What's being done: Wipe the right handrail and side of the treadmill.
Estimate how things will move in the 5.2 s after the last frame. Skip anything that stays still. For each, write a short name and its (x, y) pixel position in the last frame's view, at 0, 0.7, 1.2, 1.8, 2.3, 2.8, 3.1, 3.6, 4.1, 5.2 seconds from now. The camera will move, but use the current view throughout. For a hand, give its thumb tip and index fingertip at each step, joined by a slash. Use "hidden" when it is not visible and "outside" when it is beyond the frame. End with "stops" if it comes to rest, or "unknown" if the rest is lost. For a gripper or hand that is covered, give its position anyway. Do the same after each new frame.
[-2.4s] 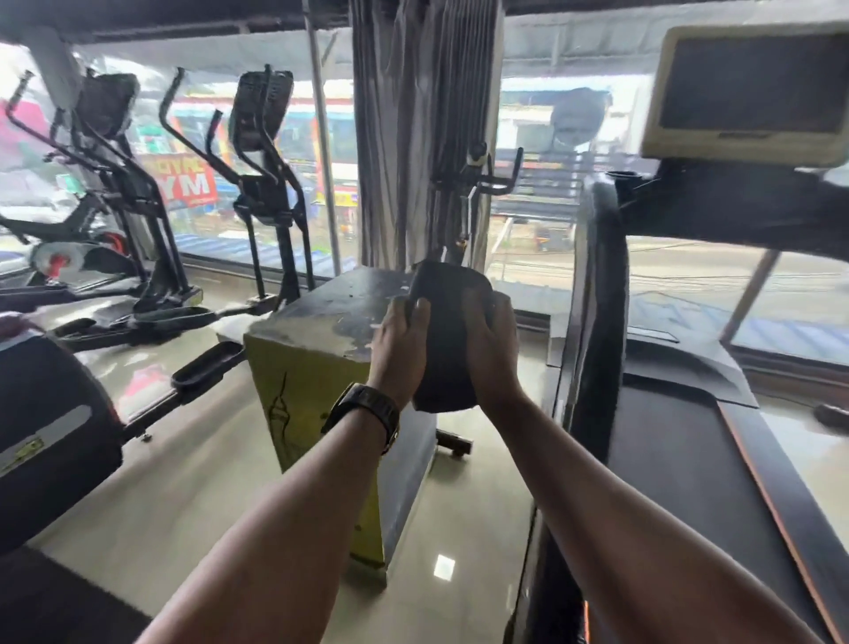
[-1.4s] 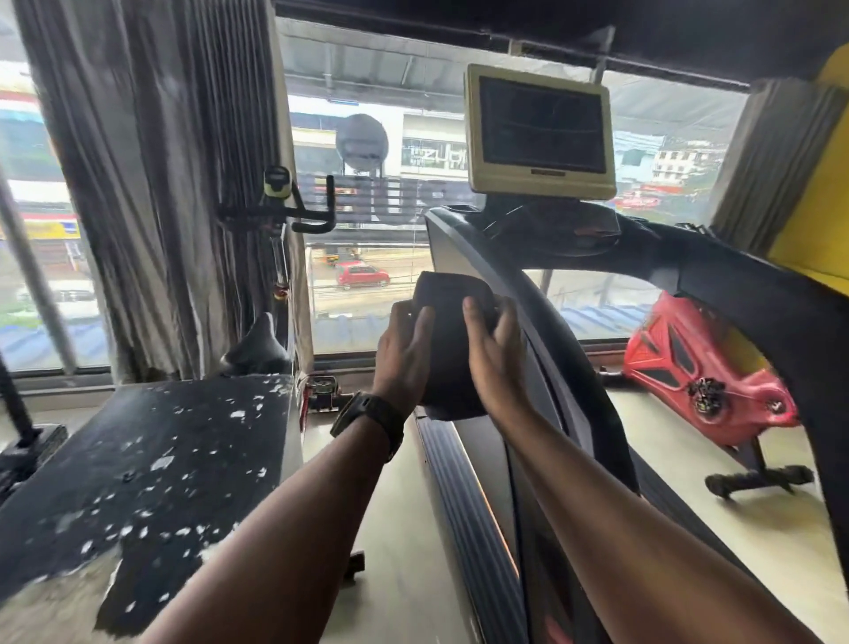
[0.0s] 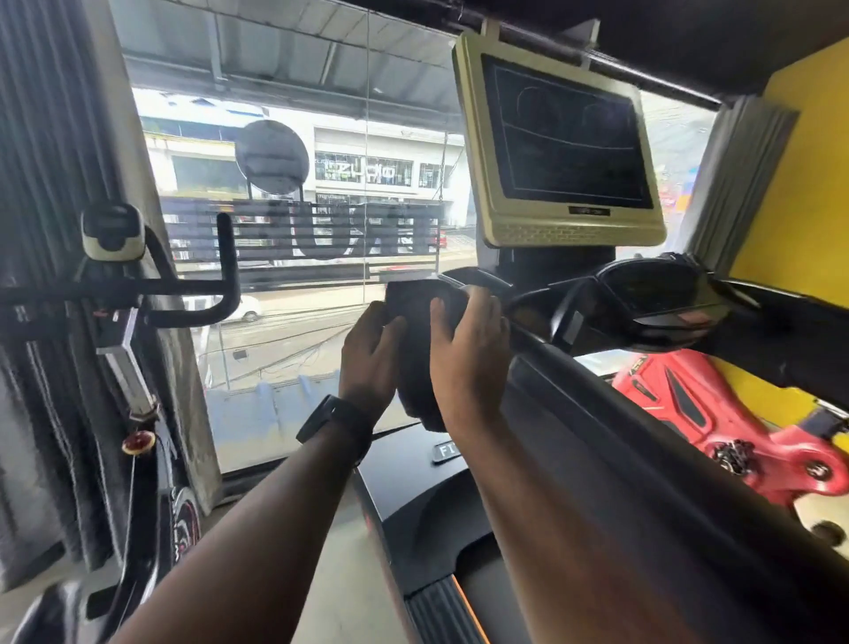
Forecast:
dark gray folded towel: (419, 345) (415, 307) (412, 296) (425, 305) (430, 316) (441, 334) (446, 332) (451, 349) (458, 350) (459, 334)
left hand: (397, 323)/(404, 333) (412, 291)/(429, 281) (411, 291)/(432, 279) (413, 289)/(438, 278) (409, 296)/(441, 284) (408, 306)/(440, 285) (418, 314)/(441, 287) (425, 327)/(445, 295) (431, 328)/(450, 296) (435, 337)/(456, 303)
right hand: (441, 298)/(463, 295) (429, 293)/(441, 273) (421, 292)/(425, 278) (411, 308)/(428, 299) (424, 307)/(452, 293) (440, 330)/(462, 323) (446, 322)/(473, 312) (449, 339)/(475, 343) (457, 336)/(480, 342) (452, 331)/(471, 305)

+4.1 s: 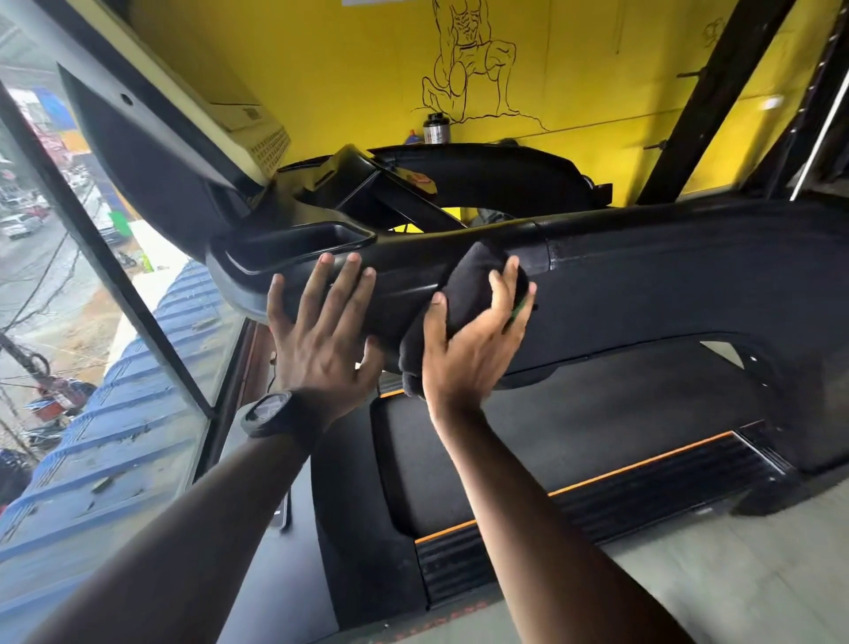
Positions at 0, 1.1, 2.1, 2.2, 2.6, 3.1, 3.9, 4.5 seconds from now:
dark gray folded towel: (463, 303) (443, 289) (539, 289) (522, 298) (494, 294) (505, 297) (538, 282) (614, 280)
left hand: (367, 332)/(362, 268) (393, 331)/(386, 266) (421, 325)/(416, 259) (423, 324)/(417, 257) (429, 321)/(421, 255) (443, 309)/(436, 251) (487, 302)/(483, 240) (523, 301)/(523, 235)
right hand: (439, 295)/(487, 269) (419, 299)/(424, 246) (532, 278)/(569, 246) (507, 289)/(546, 258) (480, 286)/(510, 248) (489, 291)/(511, 245) (525, 275)/(541, 231) (617, 265)/(656, 245)

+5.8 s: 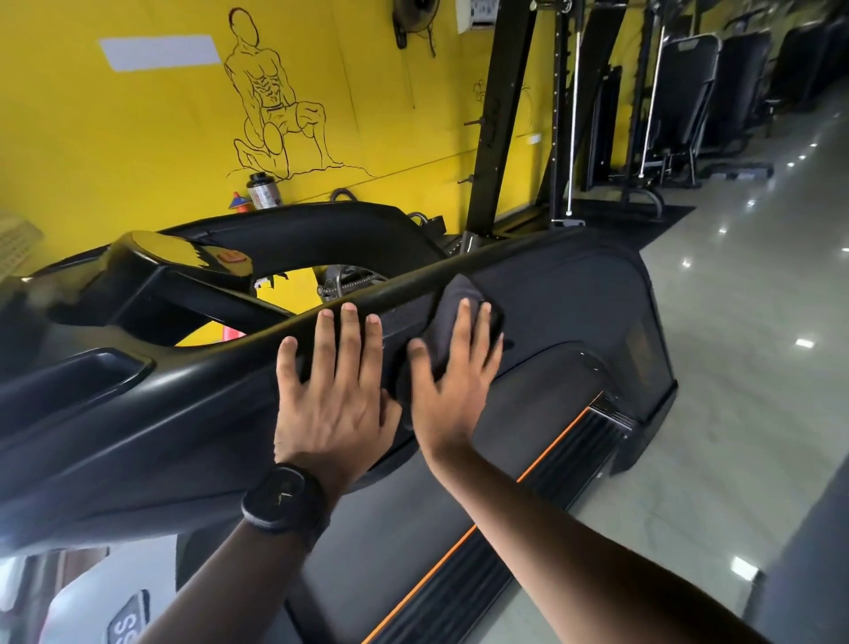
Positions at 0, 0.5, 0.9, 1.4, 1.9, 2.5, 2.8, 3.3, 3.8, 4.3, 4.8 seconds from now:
dark gray folded towel: (444, 332) (434, 334) (443, 323) (489, 310) (454, 323) (503, 310) (494, 296) (522, 305) (517, 294) (523, 284) (555, 294)
left hand: (370, 388)/(352, 317) (387, 376)/(366, 309) (404, 367)/(384, 300) (408, 368)/(390, 297) (417, 363)/(399, 295) (437, 355)/(420, 286) (445, 352)/(428, 284) (462, 342)/(445, 275) (485, 331)/(469, 265) (496, 323)/(484, 260) (509, 317)/(498, 254)
right hand: (417, 338)/(459, 300) (419, 337)/(433, 292) (433, 323)/(444, 279) (478, 308)/(508, 279) (442, 328)/(457, 281) (492, 308)/(521, 282) (486, 292)/(508, 255) (518, 295)/(545, 276) (505, 293)/(528, 259) (517, 282)/(535, 245) (549, 283)/(574, 268)

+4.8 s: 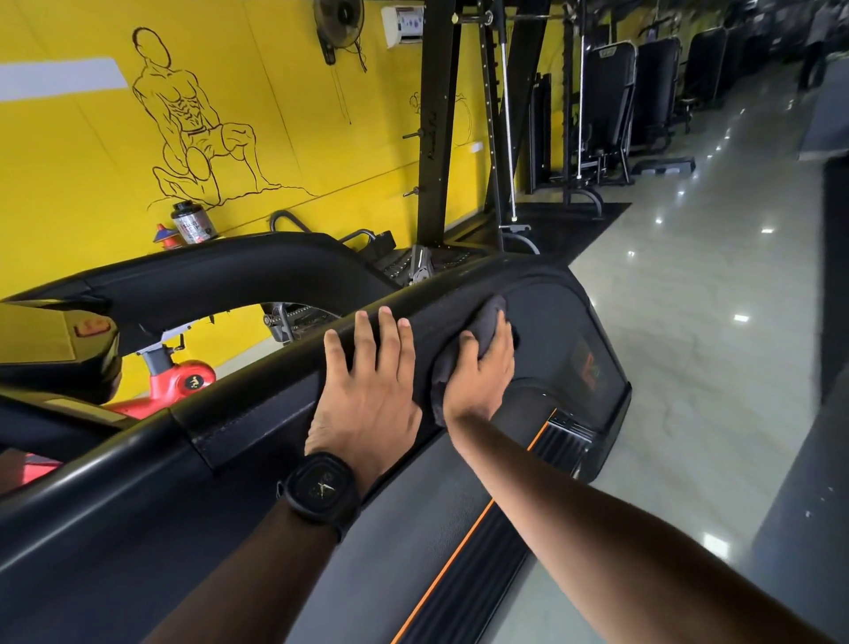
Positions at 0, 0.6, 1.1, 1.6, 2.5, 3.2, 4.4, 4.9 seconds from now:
dark gray folded towel: (475, 343) (454, 332) (490, 324) (476, 324) (501, 312) (508, 333) (511, 300) (538, 310)
left hand: (413, 389)/(393, 313) (423, 381)/(406, 308) (434, 374)/(419, 300) (445, 367)/(430, 296) (464, 355)/(451, 286) (468, 353)/(460, 283) (500, 339)/(491, 273) (506, 333)/(501, 269)
right hand: (465, 333)/(494, 309) (446, 329)/(463, 287) (487, 310)/(512, 291) (464, 323)/(489, 285) (494, 307)/(519, 281) (502, 322)/(527, 304) (507, 295)/(516, 264) (535, 300)/(553, 283)

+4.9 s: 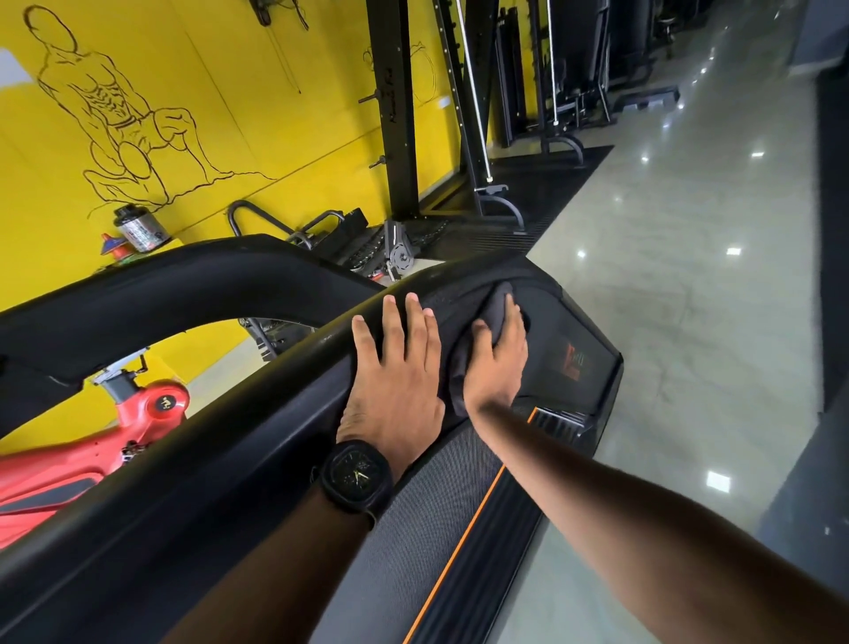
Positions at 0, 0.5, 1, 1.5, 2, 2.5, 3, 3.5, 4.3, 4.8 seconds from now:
dark gray folded towel: (487, 332) (469, 332) (493, 303) (498, 320) (502, 301) (524, 309) (525, 293) (535, 312) (447, 350) (220, 486)
left hand: (440, 382)/(421, 301) (455, 365)/(439, 290) (465, 354)/(452, 282) (477, 346)/(466, 276) (479, 343)/(471, 274) (498, 332)/(492, 268) (511, 320)/(505, 262) (502, 334)/(510, 273) (411, 396)/(406, 326) (202, 545)/(156, 475)
right hand: (480, 323)/(504, 293) (461, 334)/(470, 289) (491, 299)/(507, 265) (489, 320)/(506, 287) (499, 296)/(508, 261) (527, 293)/(539, 273) (521, 287)/(525, 261) (541, 293)/(552, 278) (453, 339)/(463, 301) (262, 494)/(250, 417)

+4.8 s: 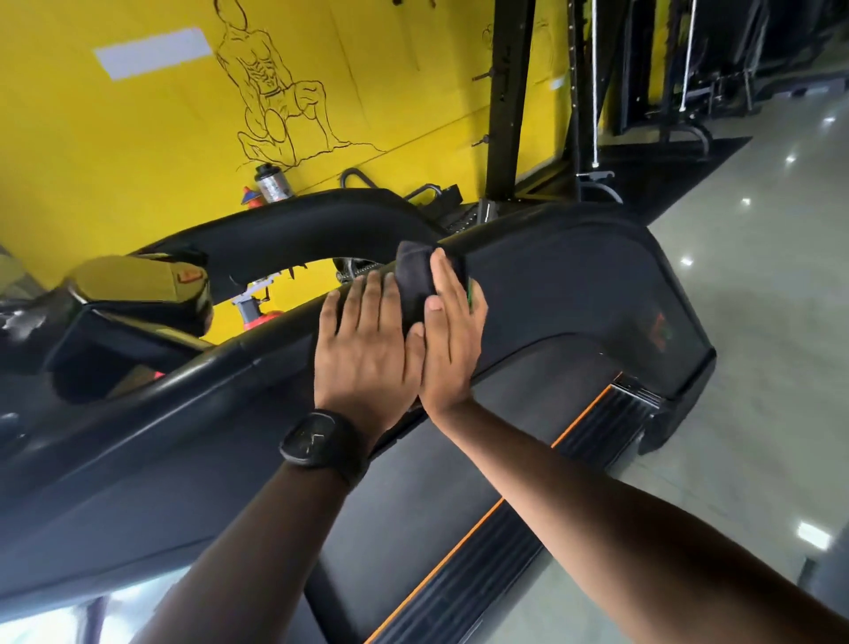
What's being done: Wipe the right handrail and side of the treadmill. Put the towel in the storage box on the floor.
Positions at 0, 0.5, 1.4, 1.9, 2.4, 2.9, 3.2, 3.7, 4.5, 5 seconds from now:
dark gray folded towel: (418, 292) (446, 229) (729, 71) (798, 55) (807, 39) outside outside outside outside outside
left hand: (410, 316)/(379, 282) (426, 236)/(395, 193) (711, 38)/(697, 41) (780, 26)/(776, 36) (795, 9)/(790, 23) outside/(837, 0) outside outside outside outside
right hand: (445, 298)/(439, 256) (468, 202)/(490, 203) (770, 11)/(752, 37) (836, 10)/(825, 28) outside/(832, 15) outside outside outside outside outside

